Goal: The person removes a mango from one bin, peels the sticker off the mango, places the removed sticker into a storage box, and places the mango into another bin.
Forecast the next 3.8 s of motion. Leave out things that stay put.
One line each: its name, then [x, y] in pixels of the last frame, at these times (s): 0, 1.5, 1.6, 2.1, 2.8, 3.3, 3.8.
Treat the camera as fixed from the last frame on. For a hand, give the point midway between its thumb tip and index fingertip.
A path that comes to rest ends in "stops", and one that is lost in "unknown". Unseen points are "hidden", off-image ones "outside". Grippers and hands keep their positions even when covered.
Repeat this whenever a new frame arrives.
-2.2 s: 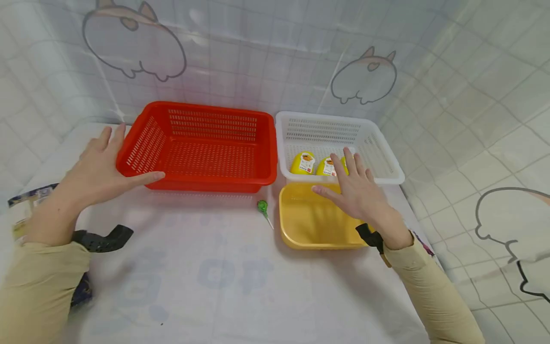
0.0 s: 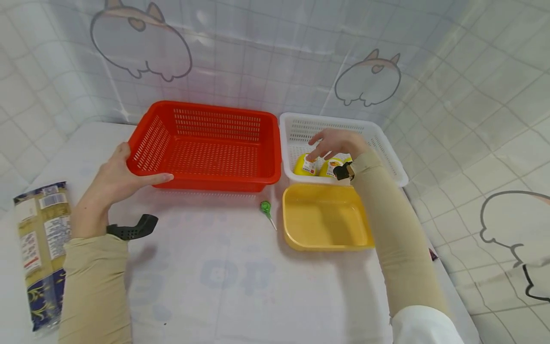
white mango sticker: [309, 164] [309, 164] [309, 164] [296, 161] [297, 157] [299, 153] [301, 151]
right hand: [301, 152] [290, 164] [289, 164] [286, 165] [287, 163] [289, 158] [290, 153]

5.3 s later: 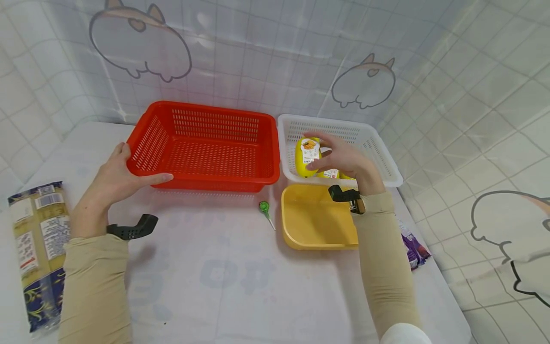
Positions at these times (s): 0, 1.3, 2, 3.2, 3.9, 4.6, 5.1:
yellow mango: [308, 158] [305, 170] [300, 180] [287, 199] [274, 209] [260, 219] [254, 226]
white mango sticker: [310, 151] [309, 165] [304, 176] [291, 195] [278, 207] [263, 216] [255, 223]
right hand: [298, 151] [296, 165] [291, 174] [276, 195] [263, 208] [249, 217] [241, 225]

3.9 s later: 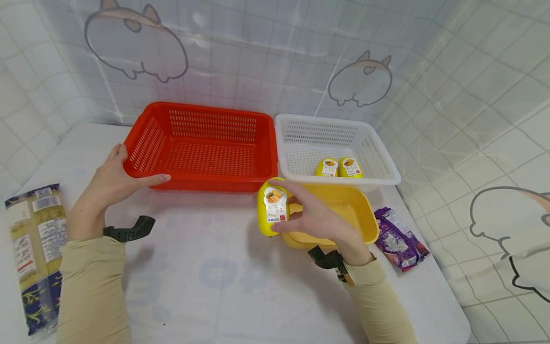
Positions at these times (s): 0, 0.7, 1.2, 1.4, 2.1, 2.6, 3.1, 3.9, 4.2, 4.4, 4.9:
yellow mango: [272, 208] [258, 218] [252, 225] [249, 229] [242, 238] [243, 239] [243, 238] [242, 236] stops
white mango sticker: [276, 205] [261, 215] [253, 222] [250, 227] [241, 236] [243, 236] [242, 235] [243, 232] stops
left hand: [133, 158] [133, 157] [132, 157] [131, 158] [136, 160] [131, 156] [186, 165] [227, 228] [235, 235] stops
right hand: [262, 207] [247, 217] [239, 224] [235, 228] [228, 239] [231, 236] [232, 236] [232, 232] [232, 229] [232, 230] [236, 224]

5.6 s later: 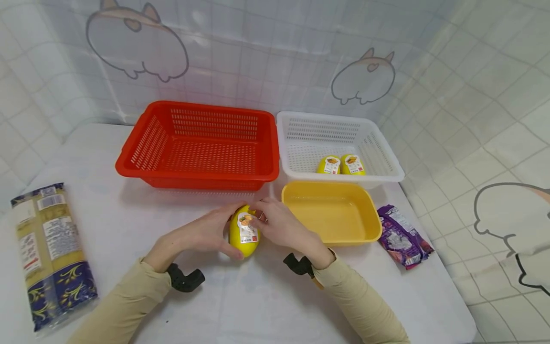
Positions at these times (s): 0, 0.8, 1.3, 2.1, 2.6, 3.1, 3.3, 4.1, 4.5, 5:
white mango sticker: [247, 227] [249, 228] [249, 229] [248, 227] [248, 227] [247, 228] [247, 228] [247, 228] [255, 217] [261, 212]
right hand: [240, 219] [239, 215] [240, 218] [240, 219] [239, 220] [239, 220] [239, 220] [240, 219] [249, 208] [254, 205]

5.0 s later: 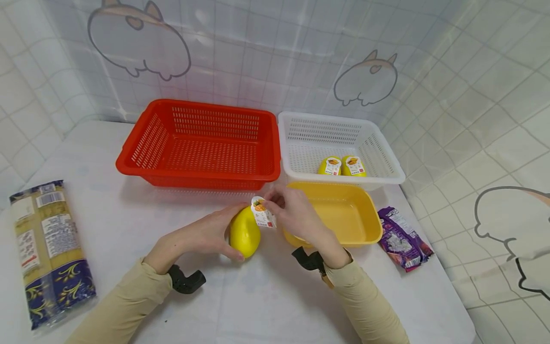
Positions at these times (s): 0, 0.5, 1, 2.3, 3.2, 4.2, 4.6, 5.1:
white mango sticker: [262, 212] [265, 209] [269, 205] [285, 202] [299, 206] [300, 213] stops
right hand: [255, 205] [258, 199] [263, 199] [280, 204] [294, 209] [294, 216] stops

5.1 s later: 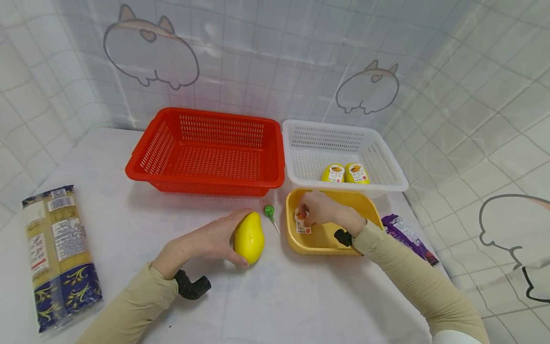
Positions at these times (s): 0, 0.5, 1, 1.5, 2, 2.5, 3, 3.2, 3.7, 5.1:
right hand: [298, 223] [293, 223] [295, 224] [300, 224] [302, 224] [305, 225] [308, 224] [308, 224] [308, 222] [279, 215]

